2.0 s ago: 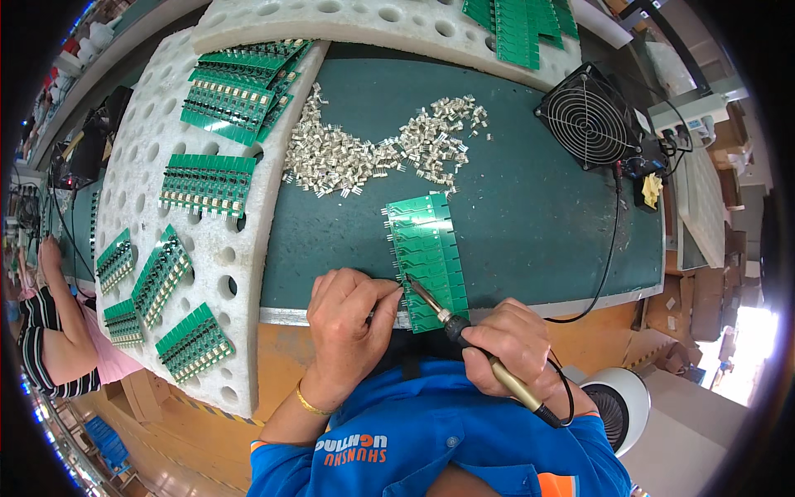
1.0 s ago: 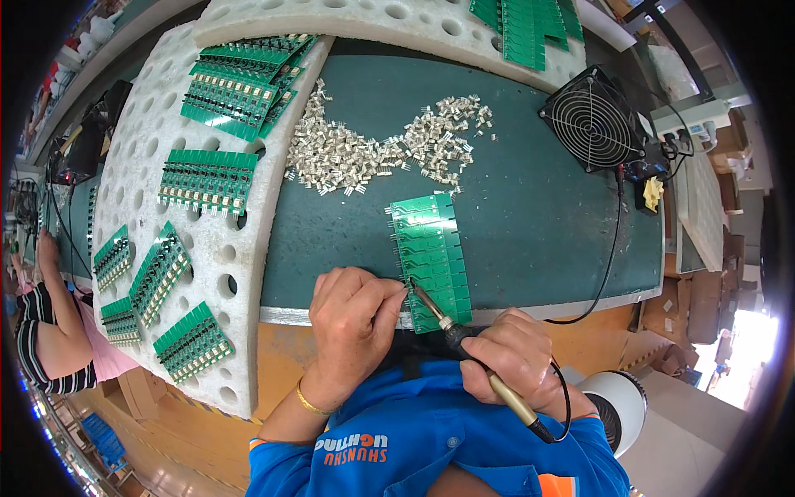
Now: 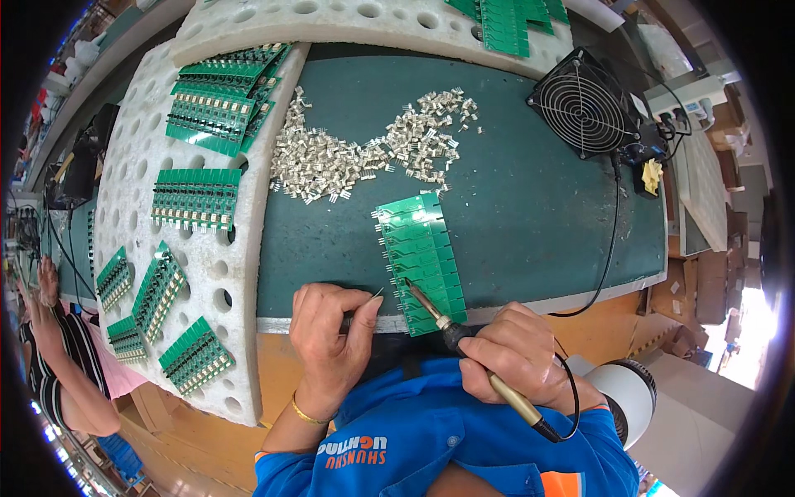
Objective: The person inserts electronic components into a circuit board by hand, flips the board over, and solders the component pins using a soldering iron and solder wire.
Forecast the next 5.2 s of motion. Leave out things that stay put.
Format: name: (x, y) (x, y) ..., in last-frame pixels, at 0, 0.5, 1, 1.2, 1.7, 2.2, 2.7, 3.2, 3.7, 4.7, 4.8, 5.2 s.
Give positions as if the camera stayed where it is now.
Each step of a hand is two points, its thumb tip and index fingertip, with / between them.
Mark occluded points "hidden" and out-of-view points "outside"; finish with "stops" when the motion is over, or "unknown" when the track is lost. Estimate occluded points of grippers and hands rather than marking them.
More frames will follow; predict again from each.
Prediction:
soldering iron with gold and black handle: (468, 345) (477, 341) (475, 344) (470, 344) (466, 347) (478, 344) (491, 333) (488, 347) (502, 402) (523, 344) (518, 357) (509, 352)
thin silver solder wire: (376, 294) (336, 312) (353, 308) (347, 309) (349, 308) (345, 310) (339, 311) (458, 377) (465, 425) (411, 345) (376, 338) (384, 304)
left hand: (376, 299)/(364, 302) (336, 320)/(326, 321) (344, 312)/(338, 313) (337, 315)/(330, 313) (341, 315)/(333, 314) (337, 317)/(328, 316) (328, 316)/(322, 315) (444, 384)/(440, 372) (458, 424)/(449, 418) (402, 361)/(395, 363) (381, 346)/(374, 346) (374, 317)/(371, 313)
right hand: (461, 355)/(464, 341) (469, 354)/(475, 339) (466, 357)/(472, 341) (463, 358)/(467, 341) (457, 360)/(462, 345) (471, 358)/(479, 343) (480, 356)/(491, 333) (456, 394)/(477, 354) (471, 415)/(491, 414) (496, 370)/(516, 346) (508, 391)/(509, 355) (513, 386)/(508, 338)

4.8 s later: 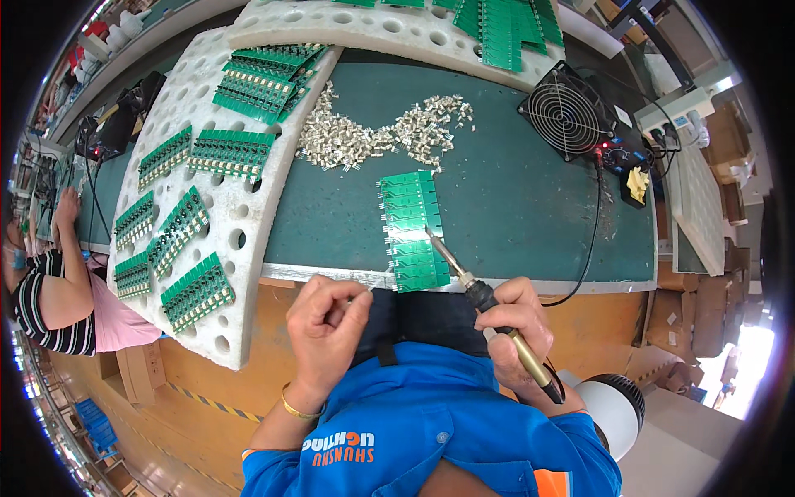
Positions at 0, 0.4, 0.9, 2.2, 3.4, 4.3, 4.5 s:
soldering iron with gold and black handle: (493, 311) (483, 300) (470, 302) (457, 296) (456, 302) stops
thin silver solder wire: (366, 291) (377, 262) (378, 255) (385, 260) stops
left hand: (370, 300)/(363, 298) (367, 273)/(365, 267) (366, 265)/(364, 259) (373, 268)/(372, 263) stops
right hand: (484, 342)/(485, 309) (487, 331)/(483, 289) (456, 314)/(468, 290) (450, 318)/(457, 291) (440, 312)/(453, 293) (433, 321)/(451, 298) (434, 324)/(451, 298)

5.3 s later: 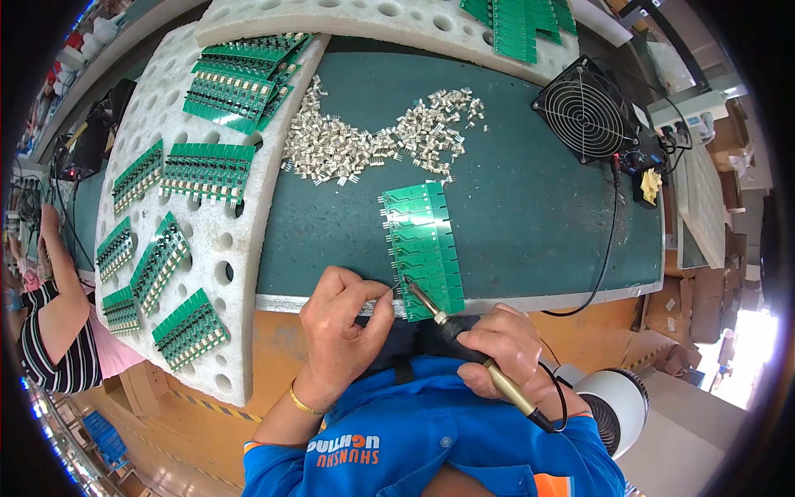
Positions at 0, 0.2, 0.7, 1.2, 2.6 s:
right hand: (452, 376)/(464, 335) (448, 382)/(462, 338) (438, 387)/(462, 346) (440, 384)/(464, 344) (447, 384)/(469, 345)

